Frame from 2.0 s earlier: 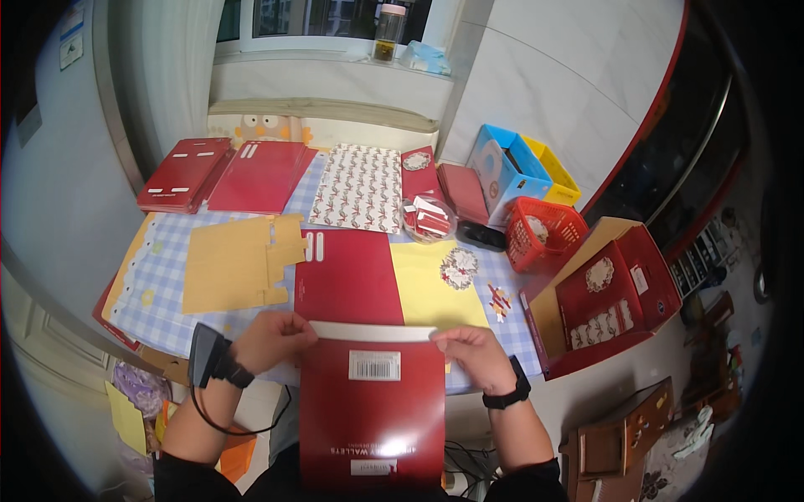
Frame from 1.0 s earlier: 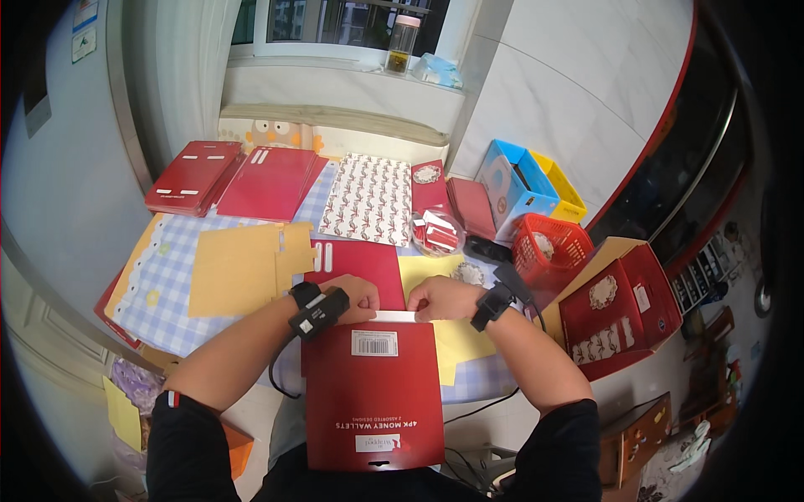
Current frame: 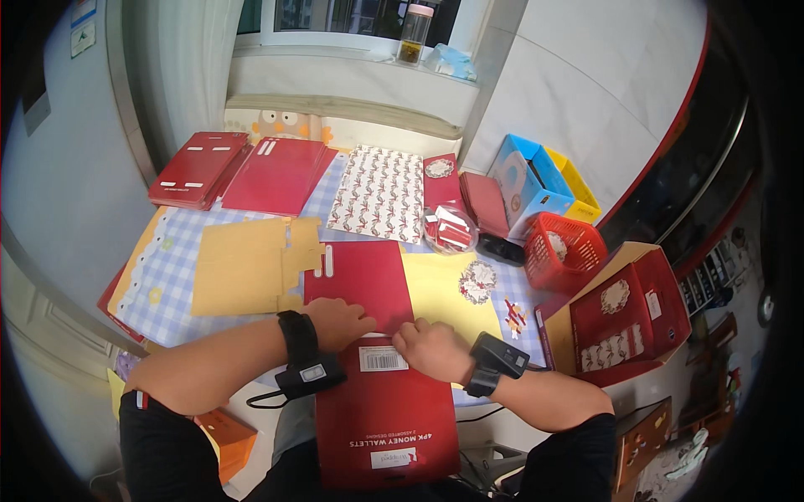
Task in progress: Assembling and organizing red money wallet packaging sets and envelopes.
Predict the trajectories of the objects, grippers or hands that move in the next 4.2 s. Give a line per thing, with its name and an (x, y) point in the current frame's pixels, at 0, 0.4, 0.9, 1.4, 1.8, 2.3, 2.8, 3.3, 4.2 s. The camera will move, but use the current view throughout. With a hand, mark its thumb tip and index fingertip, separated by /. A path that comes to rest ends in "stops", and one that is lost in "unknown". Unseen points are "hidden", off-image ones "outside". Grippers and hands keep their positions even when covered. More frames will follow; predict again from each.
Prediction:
red money wallet package with barcode label: (386, 409) (387, 411) (388, 414) (389, 420) (388, 423) (387, 428) (386, 428) stops
left hand: (347, 336)/(358, 328) (341, 344)/(361, 331) (345, 350)/(362, 336) (367, 364)/(367, 352) (370, 365)/(368, 355) (370, 372)/(368, 364) (368, 369)/(361, 363) (366, 369)/(355, 362) (395, 364)/(375, 361)
right hand: (408, 345)/(408, 342) (410, 349)/(410, 344) (419, 350)/(422, 344) (427, 343)/(432, 345) (437, 353)/(438, 355) (439, 357)/(444, 366) (443, 361)/(438, 363) (445, 376)/(437, 366) (424, 382)/(428, 369)

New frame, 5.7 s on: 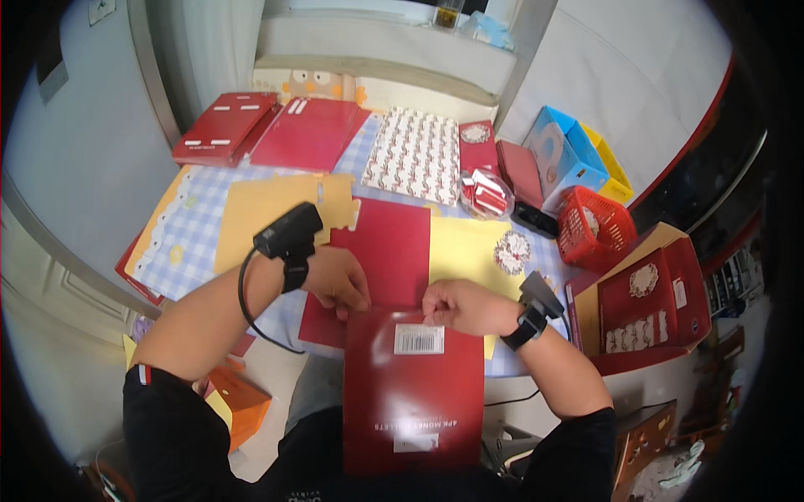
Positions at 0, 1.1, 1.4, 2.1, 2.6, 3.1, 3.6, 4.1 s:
red money wallet package with barcode label: (415, 389) (430, 387) (430, 387) (430, 380) (432, 389) (435, 392) (430, 394) (429, 394)
left hand: (362, 305)/(362, 307) (374, 298)/(373, 302) (372, 302)/(372, 304) (370, 318)/(375, 307) (377, 325)/(381, 313) (377, 334)/(388, 323) (379, 343)/(387, 333) (380, 340)/(388, 332)
right hand: (428, 320)/(431, 316) (386, 312)/(390, 306) (385, 313)/(390, 308) (445, 309)/(453, 301) (495, 326)/(493, 315) (497, 323)/(489, 320) (491, 325)/(484, 331) (488, 326)/(485, 333)

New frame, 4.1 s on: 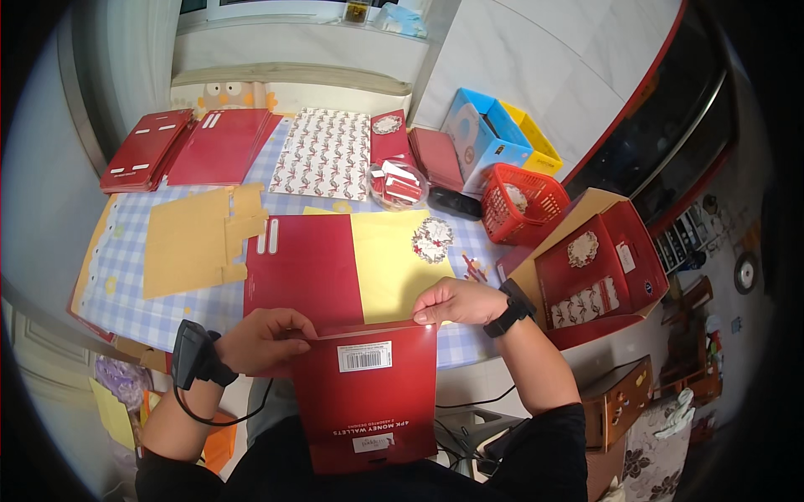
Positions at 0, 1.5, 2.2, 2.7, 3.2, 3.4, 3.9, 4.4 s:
red money wallet package with barcode label: (366, 397) (367, 399) (368, 399) (369, 399) (367, 372) (363, 367) (340, 363) (342, 355)
left hand: (305, 349)/(311, 339) (309, 338)/(314, 333) (320, 342)/(325, 332) (317, 347)/(320, 327) (324, 338)/(320, 302) (319, 327)/(318, 291) (299, 308)/(304, 278) (278, 284)/(285, 267)
right hand: (416, 320)/(415, 327) (361, 338)/(359, 325) (360, 334)/(358, 328) (368, 343)/(360, 321) (377, 317)/(369, 296) (372, 303)/(364, 289) (374, 293)/(363, 290) (390, 280)/(390, 264)

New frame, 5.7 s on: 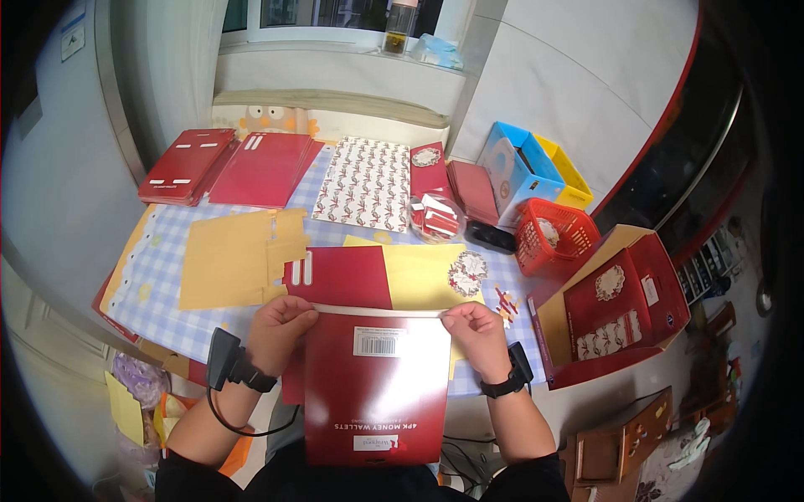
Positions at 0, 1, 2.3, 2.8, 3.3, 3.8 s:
red money wallet package with barcode label: (376, 387) (376, 389) (355, 415) (354, 412) (355, 404) (356, 404)
left hand: (309, 313)/(307, 307) (381, 324)/(379, 316) (371, 353)/(359, 352) (368, 345)/(357, 344) (371, 335)/(361, 333) (370, 335)/(359, 333)
right hand: (446, 319)/(447, 317) (428, 312)/(423, 308) (431, 353)/(419, 352) (418, 352)/(409, 342) (402, 343)/(393, 328) (402, 339)/(395, 329)

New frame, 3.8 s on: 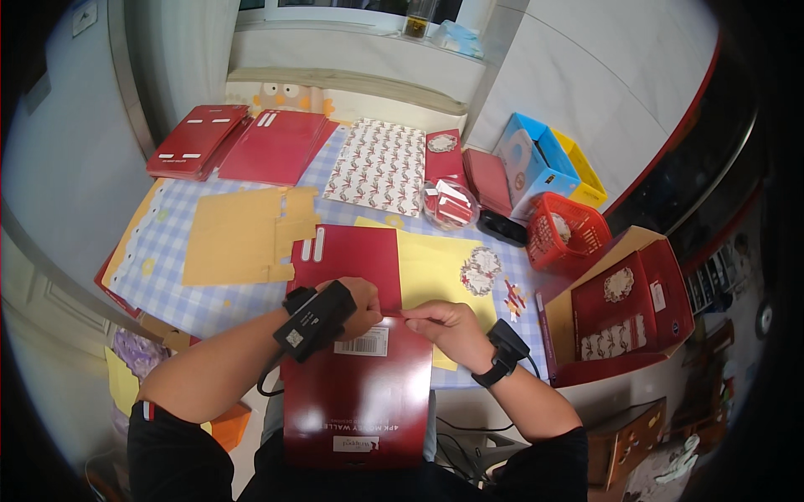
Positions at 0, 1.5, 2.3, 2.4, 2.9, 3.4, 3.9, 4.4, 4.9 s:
red money wallet package with barcode label: (358, 390) (376, 392) (377, 397) (379, 398) stops
left hand: (377, 320)/(366, 317) (345, 320)/(341, 318) (307, 329)/(313, 327) (305, 332)/(314, 328) (322, 342)/(325, 318) (321, 338)/(315, 324) (340, 321)/(336, 313) (356, 324)/(337, 322) (319, 332)/(316, 329)
right hand: (409, 326)/(402, 315) (420, 324)/(409, 312) (423, 330)/(413, 317) (424, 330)/(415, 318) (429, 329)/(421, 316) (429, 325)/(421, 314) (429, 327)/(420, 315) stops

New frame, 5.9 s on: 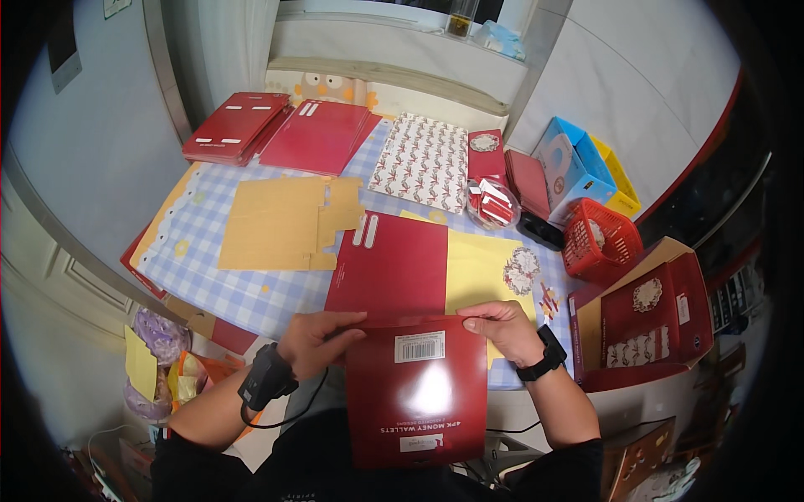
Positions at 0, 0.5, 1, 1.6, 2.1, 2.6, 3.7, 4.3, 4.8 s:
red money wallet package with barcode label: (417, 392) (420, 386) (423, 349) (408, 366) (406, 376) (406, 378) (405, 383) (406, 374) (400, 382)
left hand: (359, 337)/(364, 315) (362, 335)/(366, 313) (363, 285)/(364, 269) (359, 295)/(363, 285) (364, 300)/(367, 290) (357, 292)/(368, 292) (360, 316)/(367, 304) (356, 317)/(360, 291) (351, 332)/(353, 304)
right hand: (465, 325)/(459, 313) (469, 316)/(461, 307) (459, 271)/(451, 264) (415, 301)/(415, 292) (411, 311)/(420, 305) (403, 312)/(406, 306) (405, 317)/(399, 305) (417, 309)/(404, 295) (385, 311)/(381, 300)

